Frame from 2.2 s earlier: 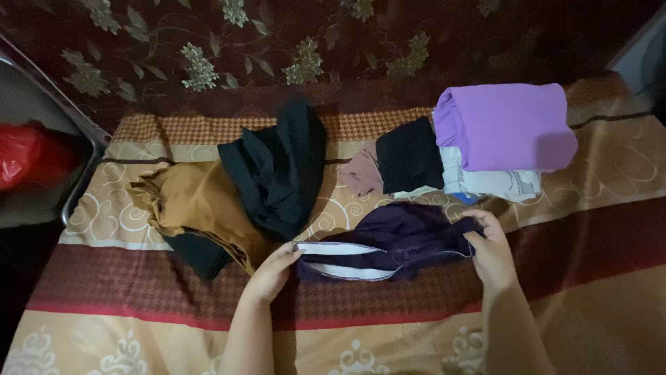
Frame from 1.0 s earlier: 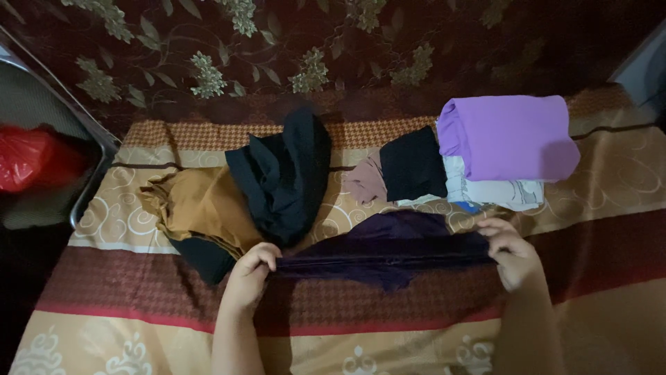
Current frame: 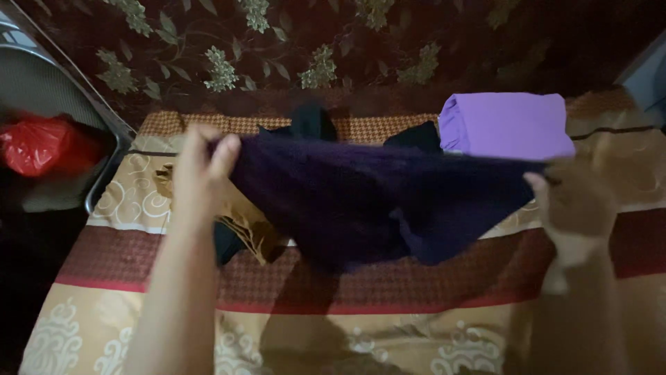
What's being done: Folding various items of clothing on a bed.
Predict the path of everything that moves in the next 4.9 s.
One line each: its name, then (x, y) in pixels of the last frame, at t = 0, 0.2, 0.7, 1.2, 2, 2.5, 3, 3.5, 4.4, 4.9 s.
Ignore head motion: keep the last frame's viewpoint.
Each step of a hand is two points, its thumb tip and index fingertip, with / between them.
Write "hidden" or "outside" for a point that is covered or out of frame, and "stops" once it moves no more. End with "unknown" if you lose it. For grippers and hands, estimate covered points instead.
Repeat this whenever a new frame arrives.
left hand: (236, 141)/(222, 140) (210, 91)/(191, 87) (221, 191)/(206, 195) (253, 192)/(250, 158) (283, 318)/(289, 304) (286, 356)/(286, 346) (317, 207)/(313, 192) (304, 259)/(311, 249) (386, 276)/(386, 250) (322, 245)/(350, 236)
right hand: (530, 181)/(548, 177) (561, 138)/(578, 144) (599, 168)/(572, 158) (564, 178)/(586, 170) (522, 293)/(521, 296) (520, 311)/(517, 304) (490, 226)/(490, 208) (483, 283)/(474, 268) (419, 270)/(399, 251) (399, 292)/(392, 278)

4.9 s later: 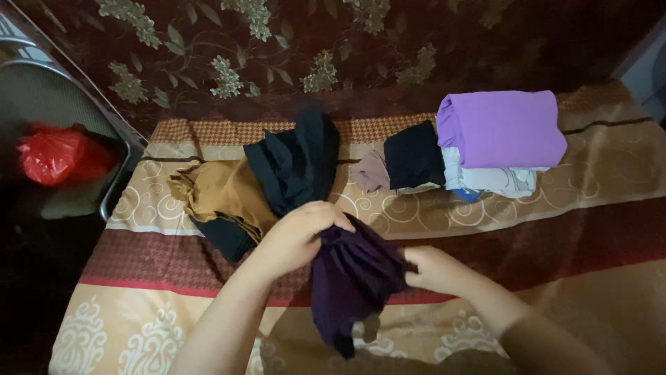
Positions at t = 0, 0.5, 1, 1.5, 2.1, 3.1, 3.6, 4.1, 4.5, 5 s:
left hand: (320, 238)/(347, 229) (318, 239)/(329, 226) (328, 250)/(332, 233) (334, 250)/(330, 234) (330, 242)/(320, 237) (377, 272)/(385, 248) (376, 272)/(383, 242) (370, 262)/(369, 232) (347, 238)/(347, 225) (281, 227)/(270, 208)
right hand: (400, 282)/(393, 269) (446, 230)/(434, 216) (435, 239)/(428, 231) (402, 266)/(388, 236) (414, 260)/(401, 237) (411, 261)/(390, 232) (413, 259)/(394, 235) (416, 257)/(398, 235) (417, 242)/(413, 234) (408, 193)/(415, 169)

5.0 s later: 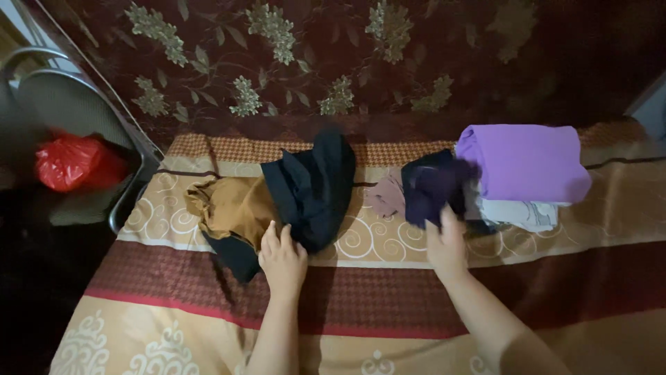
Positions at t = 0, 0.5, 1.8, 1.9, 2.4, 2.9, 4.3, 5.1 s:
left hand: (297, 244)/(287, 225) (266, 231)/(229, 225) (384, 312)/(398, 300) (383, 299)/(390, 288) (320, 252)/(307, 225) (317, 245)/(301, 221) (319, 240)/(300, 231) (321, 240)/(301, 232)
right hand: (428, 219)/(437, 195) (381, 261)/(374, 240) (376, 290)/(366, 266) (382, 283)/(377, 273) (425, 226)/(405, 221) (409, 229)/(401, 219) (381, 287)/(380, 249) (383, 288)/(379, 248)

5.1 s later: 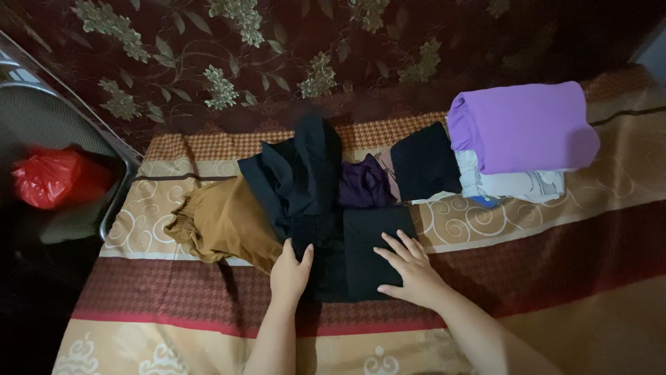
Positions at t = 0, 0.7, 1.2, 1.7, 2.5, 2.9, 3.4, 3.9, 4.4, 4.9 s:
right hand: (380, 290)/(373, 249) (384, 286)/(373, 250) (383, 286)/(373, 250) (383, 286)/(373, 250) (384, 286)/(373, 250) (383, 286)/(373, 250) (384, 285)/(376, 253) (387, 278)/(392, 265) stops

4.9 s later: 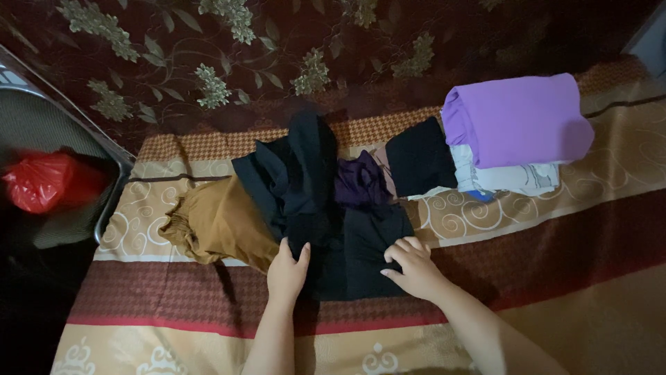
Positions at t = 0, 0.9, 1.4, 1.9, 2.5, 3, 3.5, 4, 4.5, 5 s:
left hand: (307, 245)/(286, 237) (298, 240)/(292, 237) (309, 243)/(293, 238) (308, 243)/(296, 241) (308, 244)/(293, 237) (308, 242)/(293, 238) (306, 245)/(292, 239) (271, 245)/(262, 246) (193, 261)/(176, 262) (198, 255)/(178, 251)
right hand: (385, 275)/(391, 263) (486, 213)/(484, 208) (388, 275)/(383, 246) (489, 222)/(489, 216) (416, 247)/(420, 219) (535, 206)/(545, 197) (459, 233)/(474, 214) (448, 236)/(456, 222) (619, 220)/(643, 228) (598, 214)/(623, 208)

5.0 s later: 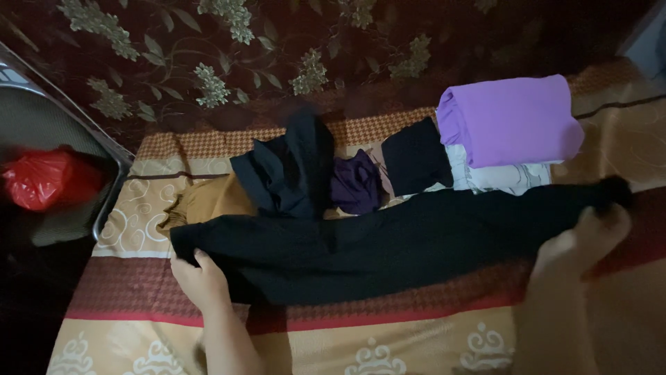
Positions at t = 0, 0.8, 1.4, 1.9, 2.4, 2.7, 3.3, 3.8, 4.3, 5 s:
left hand: (198, 249)/(178, 245) (254, 256)/(231, 249) (336, 261)/(337, 245) (347, 272)/(339, 237) (333, 267)/(311, 234) (308, 258)/(300, 229) (357, 294)/(365, 265) (351, 270)/(355, 256) (340, 264)/(320, 233) (368, 298)/(378, 264)
right hand: (590, 212)/(614, 205) (396, 253)/(394, 238) (408, 245)/(406, 227) (383, 272)/(376, 240) (388, 270)/(379, 242) (409, 245)/(400, 232) (402, 252)/(393, 245) (383, 283)/(367, 257) (390, 265)/(380, 242) (401, 263)/(409, 239)

